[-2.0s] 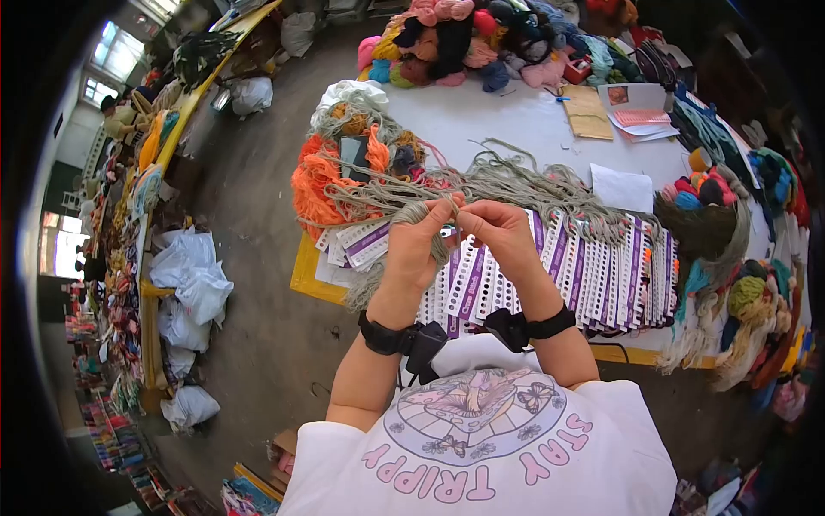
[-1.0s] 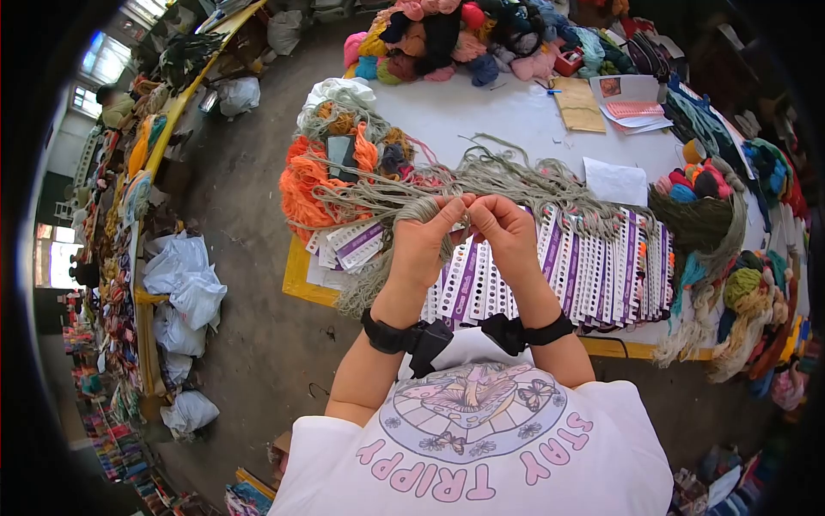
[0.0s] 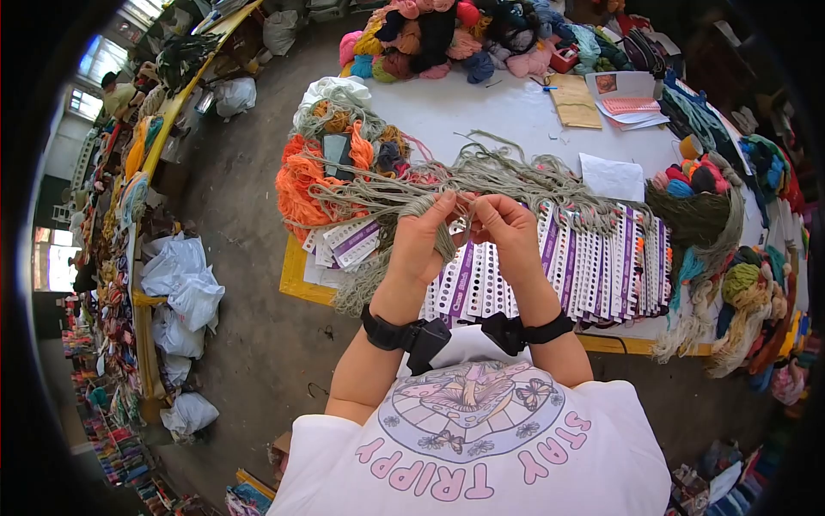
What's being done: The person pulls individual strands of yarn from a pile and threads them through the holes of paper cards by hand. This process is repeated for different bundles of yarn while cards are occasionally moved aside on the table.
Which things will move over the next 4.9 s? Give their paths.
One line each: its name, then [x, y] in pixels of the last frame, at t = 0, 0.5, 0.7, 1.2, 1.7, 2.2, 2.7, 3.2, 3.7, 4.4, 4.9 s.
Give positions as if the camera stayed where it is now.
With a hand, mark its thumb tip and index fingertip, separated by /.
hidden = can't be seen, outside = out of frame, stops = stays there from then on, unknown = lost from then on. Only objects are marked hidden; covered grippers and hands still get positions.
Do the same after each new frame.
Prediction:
bundle of grey-green yarn: [415, 214] [409, 247] [339, 258] [250, 263] [350, 248] [351, 245] [348, 241] [341, 245] [326, 230] [343, 238] [354, 238]
grey-green yarn strand: hidden [452, 228] [470, 231] [485, 233] [496, 235] [498, 235] [496, 234] [393, 228] [374, 208] hidden hidden
white and purple punched card: hidden [452, 272] [452, 272] [452, 272] [452, 272] [434, 274] [435, 274] [434, 274] [433, 278] [433, 276] [439, 272]
left hand: [445, 195]/[462, 197] [382, 193]/[386, 195] [257, 245]/[253, 241] [237, 238]/[245, 254] [427, 243]/[425, 247] [426, 238]/[429, 239] [401, 230]/[405, 234] [361, 208]/[358, 216] [339, 210]/[339, 204] [396, 241]/[396, 245] [419, 238]/[421, 247]
right hand: [479, 206]/[471, 207] [523, 189]/[510, 183] [657, 189]/[659, 204] [624, 185]/[623, 183] [429, 238]/[427, 238] [436, 236]/[439, 233] [437, 240]/[440, 237] [426, 249]/[438, 234] [420, 257]/[435, 223] [426, 236]/[418, 234] [423, 222]/[422, 216]

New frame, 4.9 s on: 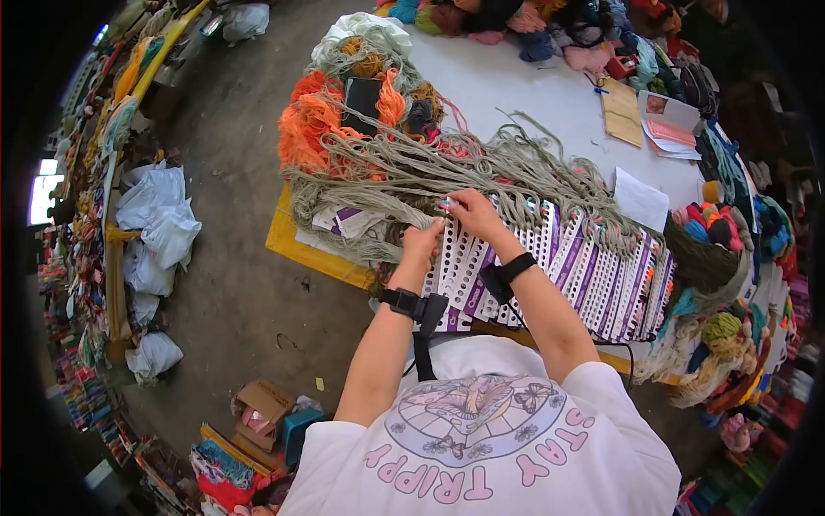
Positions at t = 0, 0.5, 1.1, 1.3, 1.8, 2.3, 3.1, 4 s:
bundle of grey-green yarn: [367, 206] [369, 215] [322, 251] [249, 268] [316, 271] [469, 209] [485, 211] [490, 215]
white and purple punched card: [459, 263] [463, 264] [470, 270] [470, 270] [488, 286] stops
left hand: [444, 221]/[443, 231] [443, 228]/[445, 231] [321, 250]/[325, 248] [204, 299]/[197, 297] [381, 222]/[391, 211] [514, 190]/[520, 195] [538, 206]/[537, 202] [530, 206]/[539, 203]
right hand: [452, 204]/[451, 196] [454, 206]/[454, 211] [463, 203]/[466, 206] [461, 206]/[462, 208] [437, 209]/[433, 200] [548, 221]/[534, 214] [540, 221]/[534, 214] [550, 219]/[540, 217]

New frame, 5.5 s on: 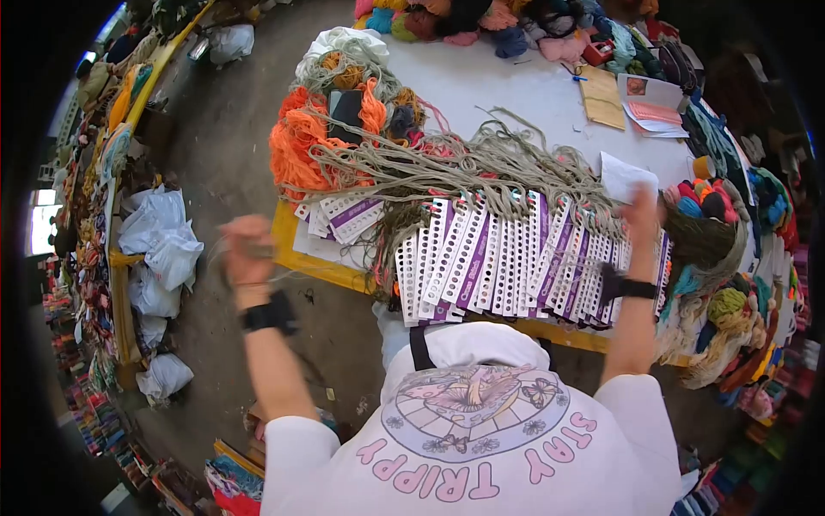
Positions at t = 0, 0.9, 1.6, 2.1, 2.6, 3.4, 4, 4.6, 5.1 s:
bundle of grey-green yarn: [245, 255] [335, 238] [334, 228] [299, 200] [331, 244] [342, 239] [326, 257] [186, 301] [394, 223]
grey-green yarn strand: hidden [513, 219] [516, 219] [365, 193] hidden hidden hidden hidden hidden
white and purple punched card: [446, 258] [438, 254] [436, 255] [440, 261] [436, 262] [456, 257] [455, 271] [468, 265] [468, 265]
left hand: [230, 224]/[242, 227] [430, 223]/[433, 223] [419, 207]/[428, 211] [258, 153]/[272, 152] [418, 230]/[415, 230] [427, 223]/[428, 224] [307, 240]/[315, 248] [127, 265]/[134, 238] [438, 198]/[445, 197]
right hand: [642, 186]/[638, 184] [449, 218]/[452, 214] [447, 214]/[453, 221] [437, 234]/[450, 215] [445, 224]/[443, 202] [445, 232]/[452, 198] [446, 234]/[448, 200] [417, 240]/[418, 223] [464, 216]/[457, 216]

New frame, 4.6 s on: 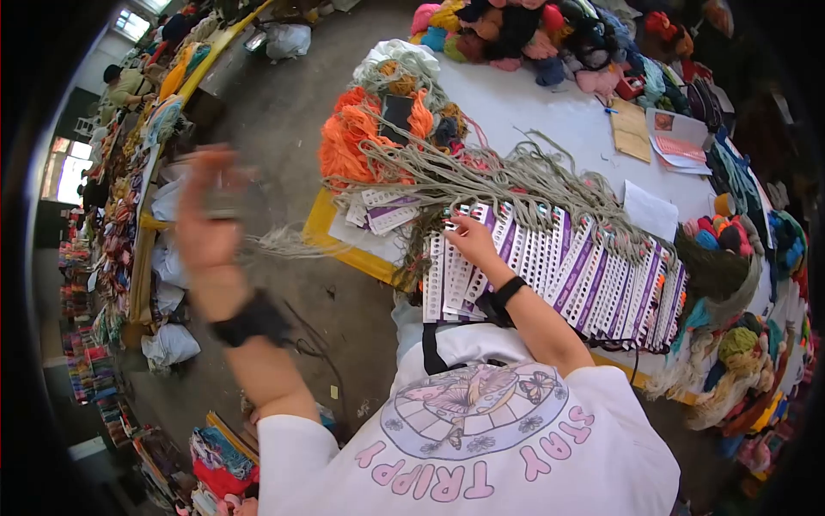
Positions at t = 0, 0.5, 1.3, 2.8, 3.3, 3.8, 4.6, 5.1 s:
bundle of grey-green yarn: [239, 222] [434, 196] [461, 195] [345, 245] [288, 236] [376, 229] stops
grey-green yarn strand: hidden hidden hidden [489, 237] [457, 230] [509, 237] [517, 233] [517, 227]
left hand: [195, 175]/[208, 156] [473, 180]/[479, 182] [493, 176]/[507, 182] [262, 226]/[264, 227] [309, 216]/[315, 219] [451, 228]/[451, 231] [449, 224]/[449, 234] [432, 217]/[440, 225]
right hand: [447, 235]/[451, 221] [494, 199]/[487, 200] [523, 197]/[516, 194] [697, 243]/[697, 252] [612, 210]/[608, 204] [458, 227]/[457, 226] [459, 229]/[462, 225] [465, 219]/[472, 229]

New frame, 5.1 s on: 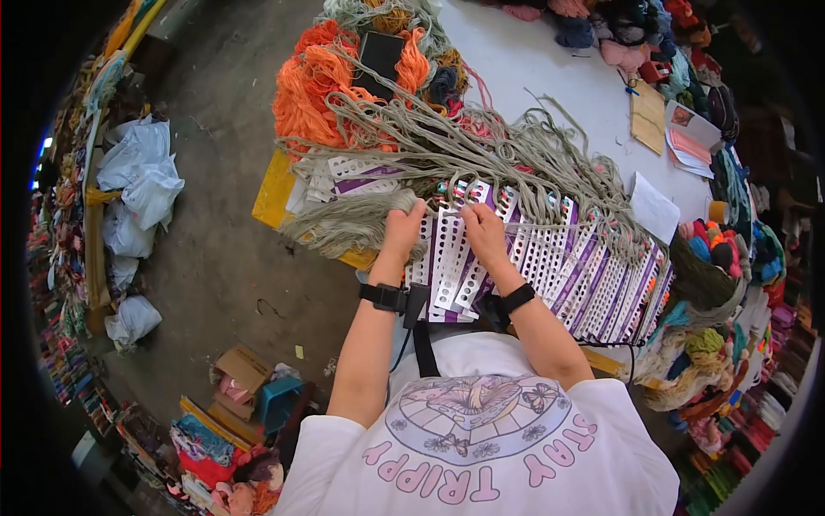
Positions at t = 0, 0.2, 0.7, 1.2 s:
bundle of grey-green yarn: [351, 219] [347, 219] [334, 207] [311, 213]
grey-green yarn strand: [528, 227] [526, 225] [395, 195] hidden
left hand: [423, 203]/[431, 211] [411, 203]/[425, 211] [326, 156]/[326, 162] [379, 207]/[386, 213]
right hand: [465, 209]/[471, 220] [469, 208]/[471, 221] [444, 227]/[460, 212] [456, 202]/[458, 190]

